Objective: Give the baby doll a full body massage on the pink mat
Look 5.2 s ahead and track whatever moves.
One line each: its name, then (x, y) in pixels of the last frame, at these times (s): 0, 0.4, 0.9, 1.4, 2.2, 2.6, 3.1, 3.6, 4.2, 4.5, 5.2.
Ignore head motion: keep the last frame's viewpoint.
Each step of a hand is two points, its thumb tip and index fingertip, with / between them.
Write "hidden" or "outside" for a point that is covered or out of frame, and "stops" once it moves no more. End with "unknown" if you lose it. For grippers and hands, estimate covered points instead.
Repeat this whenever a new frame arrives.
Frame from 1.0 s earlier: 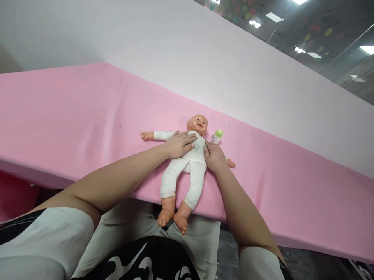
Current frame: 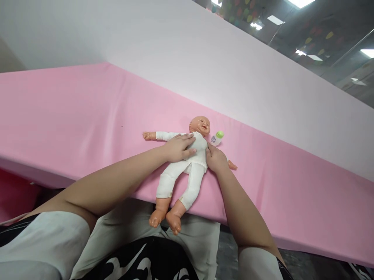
left hand: (197, 151)/(197, 139) (204, 174)/(211, 174) (187, 138)/(191, 136) (188, 139)/(189, 135) (156, 133)/(151, 130) (158, 123)/(155, 119) (157, 121)/(155, 123) (156, 126)/(156, 121) (157, 124)/(157, 121) (160, 128)/(158, 123) (159, 127)/(158, 121)
right hand: (207, 149)/(205, 141) (209, 150)/(205, 147) (203, 151)/(203, 143) (190, 157)/(190, 146) (225, 163)/(229, 160) (233, 151)/(233, 148) (233, 153)/(234, 150) (232, 154)/(232, 150) (231, 153)/(230, 153) (227, 157)/(230, 155) (228, 157)/(228, 150)

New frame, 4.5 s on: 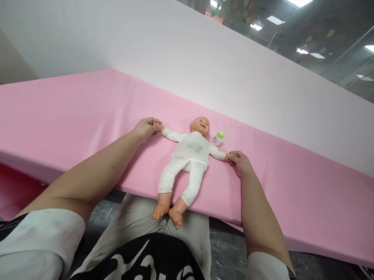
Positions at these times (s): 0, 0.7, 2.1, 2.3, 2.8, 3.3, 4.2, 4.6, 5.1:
left hand: (163, 129)/(161, 124) (162, 128)/(161, 122) (162, 125)/(159, 126) (159, 125)/(160, 125) (164, 129)/(161, 125) (161, 128)/(161, 123) (164, 126)/(163, 123) (170, 130)/(166, 127) (184, 153)/(190, 145)
right hand: (228, 156)/(231, 154) (230, 156)/(229, 150) (231, 150)/(232, 155) (231, 150)/(230, 153) (227, 154)/(231, 157) (229, 154)/(228, 151) (232, 152)/(232, 148) (226, 150)/(231, 147) (206, 160)/(200, 151)

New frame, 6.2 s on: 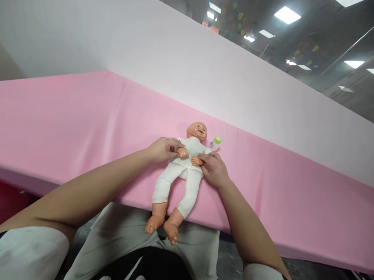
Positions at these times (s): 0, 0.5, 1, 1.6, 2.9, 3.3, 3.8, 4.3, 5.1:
left hand: (179, 156)/(185, 149) (163, 134)/(158, 131) (179, 148)/(182, 142) (170, 138)/(169, 131) (169, 137)/(167, 133) (164, 135)/(160, 129) (181, 151)/(184, 144) (164, 135)/(163, 134) (180, 153)/(182, 148)
right hand: (204, 165)/(198, 157) (224, 155)/(230, 152) unknown

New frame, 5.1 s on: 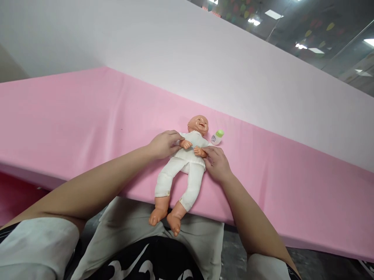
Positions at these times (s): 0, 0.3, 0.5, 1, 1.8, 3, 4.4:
baby doll in white outfit: (188, 156) (189, 157) (189, 156) (189, 156) (189, 155) (197, 158) (198, 157)
left hand: (181, 147)/(183, 142) (178, 137)/(176, 134) (166, 129)/(161, 126) (174, 136)/(174, 128) (162, 129)/(156, 119) (187, 156)/(194, 146) (185, 150)/(190, 150)
right hand: (206, 158)/(202, 150) (215, 151)/(219, 140) (227, 147)/(236, 142) (223, 148)/(232, 139) (226, 148)/(236, 140) (214, 148)/(213, 140) (210, 148)/(207, 142)

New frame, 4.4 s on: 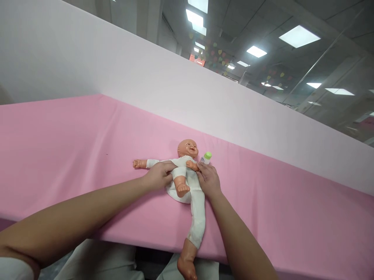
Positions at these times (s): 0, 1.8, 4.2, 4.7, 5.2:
left hand: (173, 175)/(178, 175) (175, 184)/(182, 185) (178, 180)/(180, 179) (178, 184)/(182, 180) (178, 198)/(182, 196)
right hand: (198, 171)/(195, 165) (219, 168)/(223, 163) unknown

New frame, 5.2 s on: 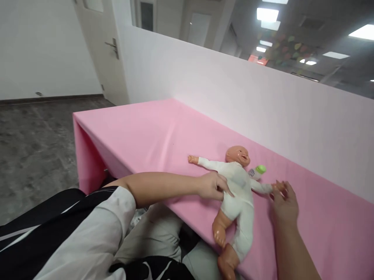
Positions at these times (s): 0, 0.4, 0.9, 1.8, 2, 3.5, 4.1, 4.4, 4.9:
baby doll in white outfit: (237, 193) (231, 184) (234, 188) (221, 179) (219, 178) (221, 179) stops
left hand: (226, 200)/(230, 199) (222, 175)/(219, 178) (225, 200)/(227, 201) (221, 165)/(216, 161) (219, 166)/(215, 158) (209, 153)/(208, 143) (217, 168)/(225, 159) (219, 173)/(228, 167) unknown
right hand: (273, 185)/(283, 180) (240, 185)/(238, 177) (262, 188)/(272, 182) (231, 198)/(233, 177) (221, 207)/(217, 185) (201, 247)/(212, 233) (231, 195)/(235, 180) (227, 196)/(231, 180) (199, 255)/(205, 226)

